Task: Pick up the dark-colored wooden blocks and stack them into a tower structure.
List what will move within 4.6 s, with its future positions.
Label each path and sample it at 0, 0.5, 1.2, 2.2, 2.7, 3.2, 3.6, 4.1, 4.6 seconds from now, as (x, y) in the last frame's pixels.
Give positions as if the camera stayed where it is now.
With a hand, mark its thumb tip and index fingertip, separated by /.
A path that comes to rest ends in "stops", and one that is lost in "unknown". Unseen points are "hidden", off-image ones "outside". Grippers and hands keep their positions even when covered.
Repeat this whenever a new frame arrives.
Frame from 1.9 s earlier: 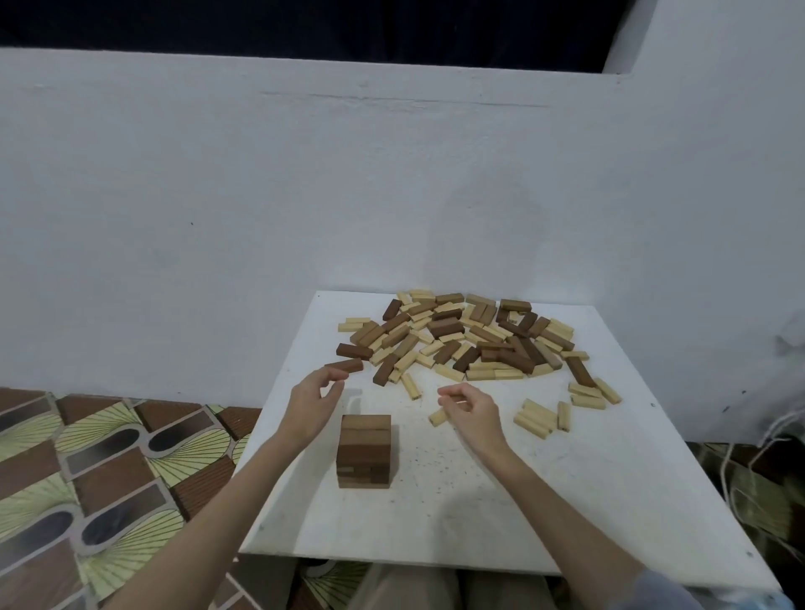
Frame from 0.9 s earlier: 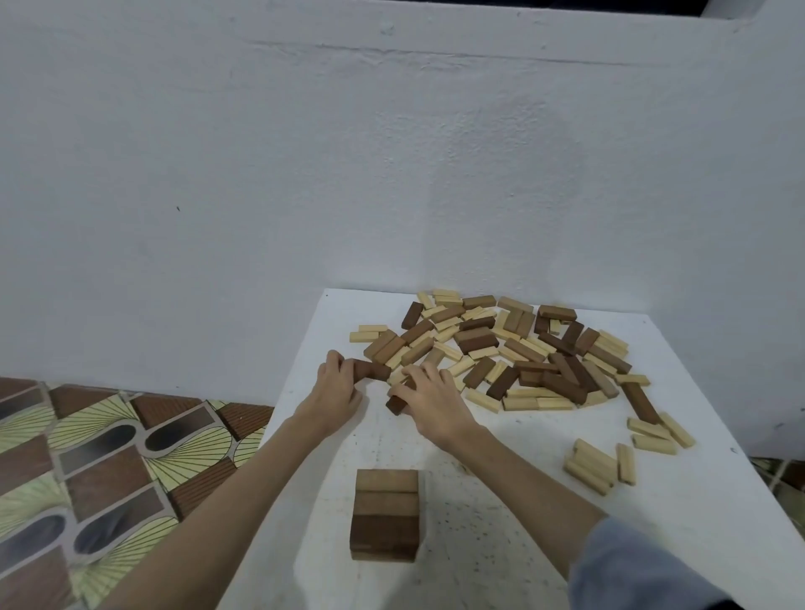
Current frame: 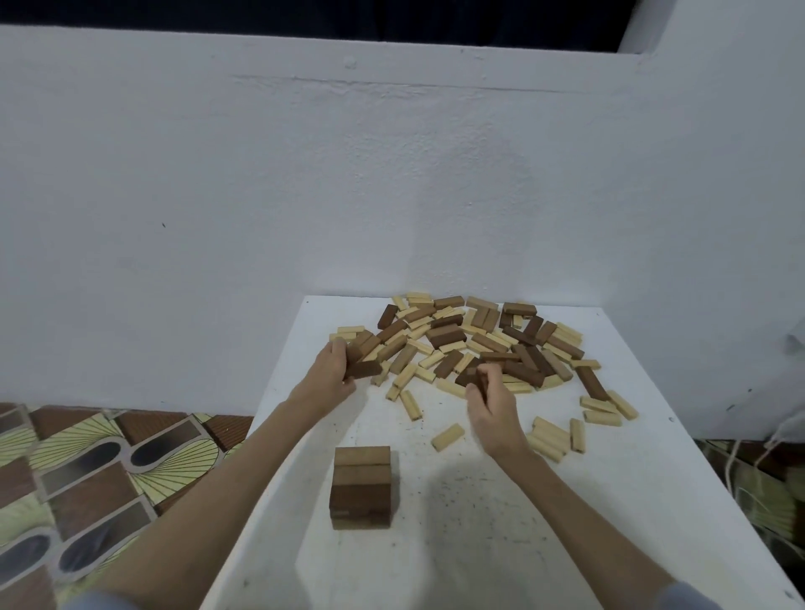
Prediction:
dark brown wooden block: (353, 357) (475, 387) (464, 467) (459, 484) (464, 481) (468, 480) stops
dark brown wooden block: (365, 370) (491, 401) (493, 485) stops
dark brown wooden block: (479, 381) (525, 443) (518, 478) (513, 474) (504, 484) stops
left hand: (348, 372)/(347, 360) (487, 410)/(475, 391) (467, 476)/(453, 466) (451, 475)/(449, 442) (456, 477)/(454, 443) (464, 471)/(457, 438) (483, 510)/(473, 428) (485, 514)/(479, 440) (489, 513)/(481, 437)
right hand: (467, 384)/(465, 380) (498, 390)/(504, 413) (496, 477)/(508, 496) (510, 465)/(514, 451) (498, 472)/(508, 463) (500, 471)/(509, 463) (500, 501)/(496, 426) (494, 514)/(482, 428) (490, 518)/(478, 431)

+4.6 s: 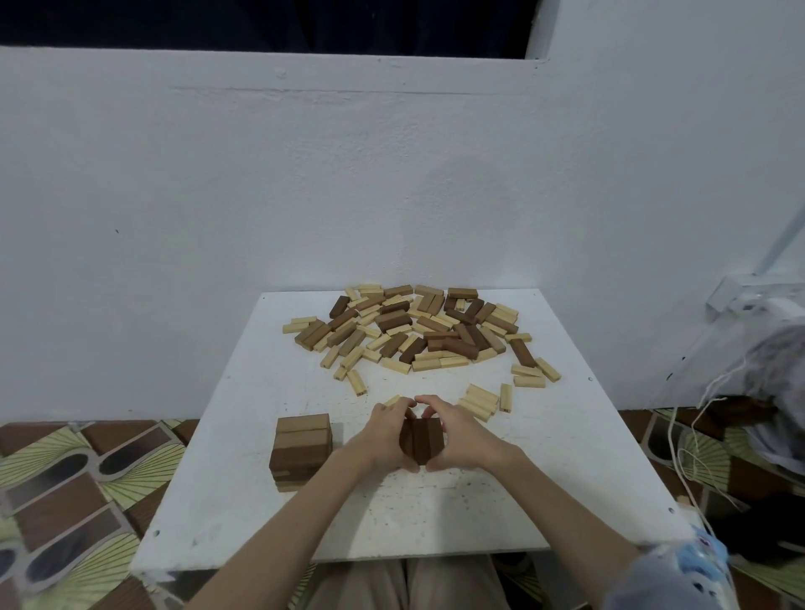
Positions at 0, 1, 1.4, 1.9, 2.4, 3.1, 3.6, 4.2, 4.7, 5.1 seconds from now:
dark brown wooden block: (407, 440) (407, 421) (360, 411) (292, 423) (284, 431) stops
dark brown wooden block: (421, 440) (422, 421) (377, 411) (309, 423) (301, 430) stops
dark brown wooden block: (435, 439) (437, 421) (395, 409) (328, 420) (320, 427) stops
left hand: (420, 466)/(416, 403) (426, 450)/(412, 379) (378, 436)/(370, 363) (304, 450)/(302, 376) (294, 458)/(294, 386) (292, 466)/(286, 376) (268, 380)/(262, 428) (281, 373)/(271, 408) (293, 483)/(297, 390) (301, 475)/(307, 386)
right hand: (420, 470)/(412, 397) (422, 451)/(423, 372) (371, 440)/(376, 353) (299, 454)/(302, 365) (288, 464)/(290, 372) (290, 464)/(302, 367) (311, 372)/(343, 395) (304, 369)/(322, 388) (303, 485)/(309, 373) (298, 478)/(302, 372)

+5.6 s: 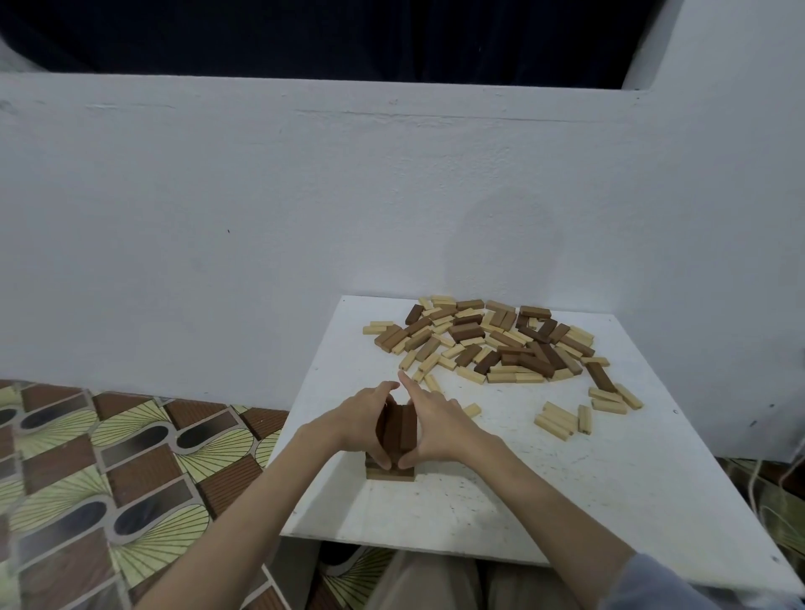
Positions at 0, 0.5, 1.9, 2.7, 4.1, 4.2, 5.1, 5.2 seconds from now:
medium brown wooden block: (386, 335) (386, 335) (386, 335) (390, 329) (379, 311) (391, 305) (487, 377) (497, 403)
medium brown wooden block: (394, 340) (394, 340) (394, 340) (394, 340) (473, 332) (481, 334) (521, 434) (518, 446)
medium brown wooden block: (418, 338) (418, 338) (418, 338) (418, 338) (473, 346) (481, 348) (559, 423) (557, 434)
left hand: (393, 465)/(399, 382) (387, 464)/(395, 385) (447, 354)/(444, 353) (390, 336)/(382, 330) (398, 340)/(380, 327) (412, 337)/(393, 323) (497, 387)/(484, 386) (496, 411)/(484, 410)
right hand: (394, 463)/(400, 368) (397, 462)/(399, 367) (497, 388)/(491, 380) (435, 335)/(416, 316) (475, 330)/(471, 325) (480, 332)/(477, 326) (540, 425)/(540, 438) (538, 439)/(537, 453)

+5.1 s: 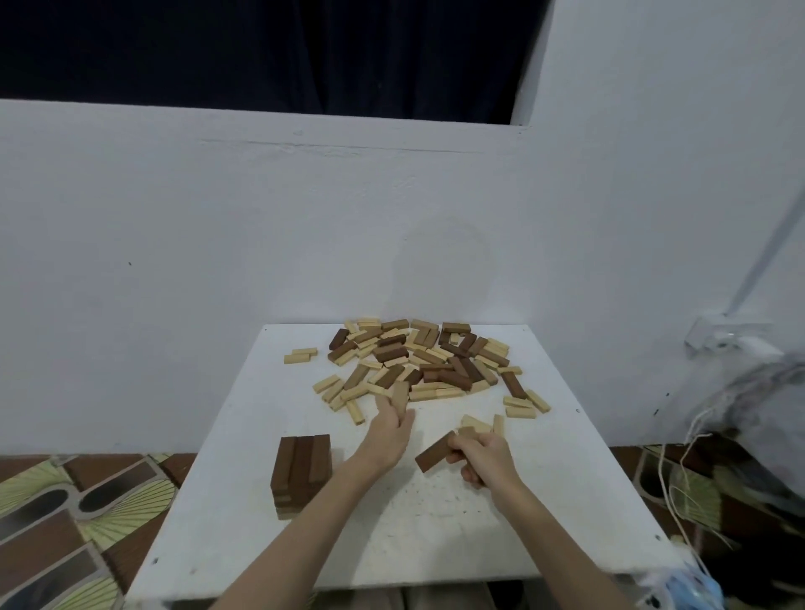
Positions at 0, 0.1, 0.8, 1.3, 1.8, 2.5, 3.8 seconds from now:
medium brown wooden block: (400, 399) (413, 423) (419, 464) stops
medium brown wooden block: (435, 452) (434, 464) (425, 479) (421, 479) (418, 480) stops
medium brown wooden block: (467, 436) (466, 448) (453, 465) (446, 435) (414, 449) stops
left hand: (409, 407)/(398, 407) (411, 432)/(402, 432) (426, 469)/(412, 451) (418, 493)/(406, 445) (406, 491)/(388, 453) (407, 489)/(394, 456) (403, 482)/(389, 448)
right hand: (451, 440)/(451, 454) (449, 454)/(449, 469) (442, 462)/(445, 478) (442, 445)/(444, 435) (429, 445)/(414, 436) (448, 462)/(445, 448) (441, 457)/(434, 446)

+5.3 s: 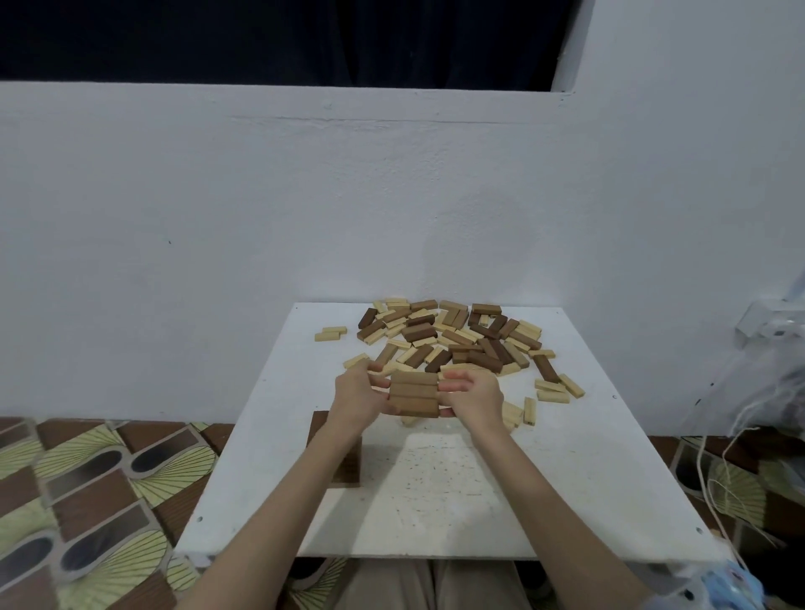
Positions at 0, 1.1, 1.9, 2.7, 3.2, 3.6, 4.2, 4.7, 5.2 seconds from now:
medium brown wooden block: (414, 391) (332, 422) stops
medium brown wooden block: (413, 406) (328, 439) stops
medium brown wooden block: (414, 379) (334, 407) stops
left hand: (400, 412)/(382, 373) (313, 448)/(299, 403) (311, 450)/(297, 404) (319, 470)/(333, 380) (317, 470)/(332, 383) (359, 414)/(345, 362) (439, 390)/(437, 382) (437, 360)/(437, 352) (434, 365)/(431, 354)
right hand: (440, 398)/(442, 377) (358, 425)/(363, 404) (355, 425)/(363, 403) (339, 477)/(337, 373) (341, 466)/(337, 372) (360, 439)/(367, 358) (471, 401)/(469, 385) (486, 352)/(480, 340) (472, 365)/(473, 343)

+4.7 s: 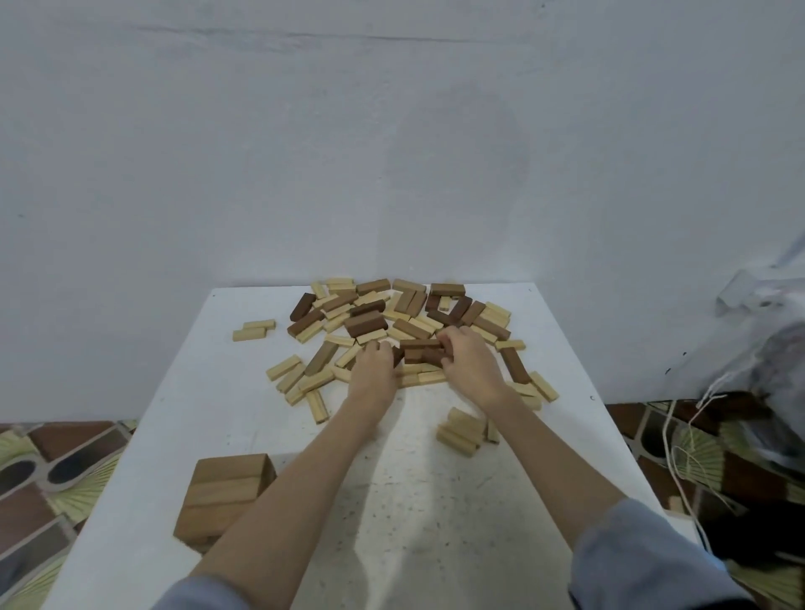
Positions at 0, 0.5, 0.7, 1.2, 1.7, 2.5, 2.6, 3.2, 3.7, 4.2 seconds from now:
dark brown wooden block: (396, 356) (392, 362) (391, 360) (382, 361) (380, 393) (366, 457) (371, 469) (365, 487) (363, 489) (372, 490)
dark brown wooden block: (436, 357) (433, 362) (441, 337) (442, 341) (455, 369) (440, 486) (440, 491) (409, 498) (387, 490) (389, 491)
reddish brown wooden block: (420, 343) (420, 343) (420, 343) (420, 343) (425, 355) (408, 472) (410, 479) (400, 468) (397, 462) (412, 460)
left hand: (386, 366)/(387, 354) (383, 371)/(380, 356) (380, 368)/(374, 348) (373, 370)/(382, 351) (397, 395)/(389, 388) (377, 467)/(356, 454) (383, 476)/(360, 454) (371, 476)/(357, 450) (359, 479)/(354, 451) (407, 535)/(377, 454)
right hand: (446, 354)/(438, 338) (430, 367)/(432, 338) (438, 344)/(439, 326) (441, 345)/(436, 341) (441, 364)/(440, 370) (421, 481)/(421, 491) (423, 487)/(427, 496) (400, 472)/(398, 461) (385, 474)/(392, 470) (429, 459)/(424, 433)

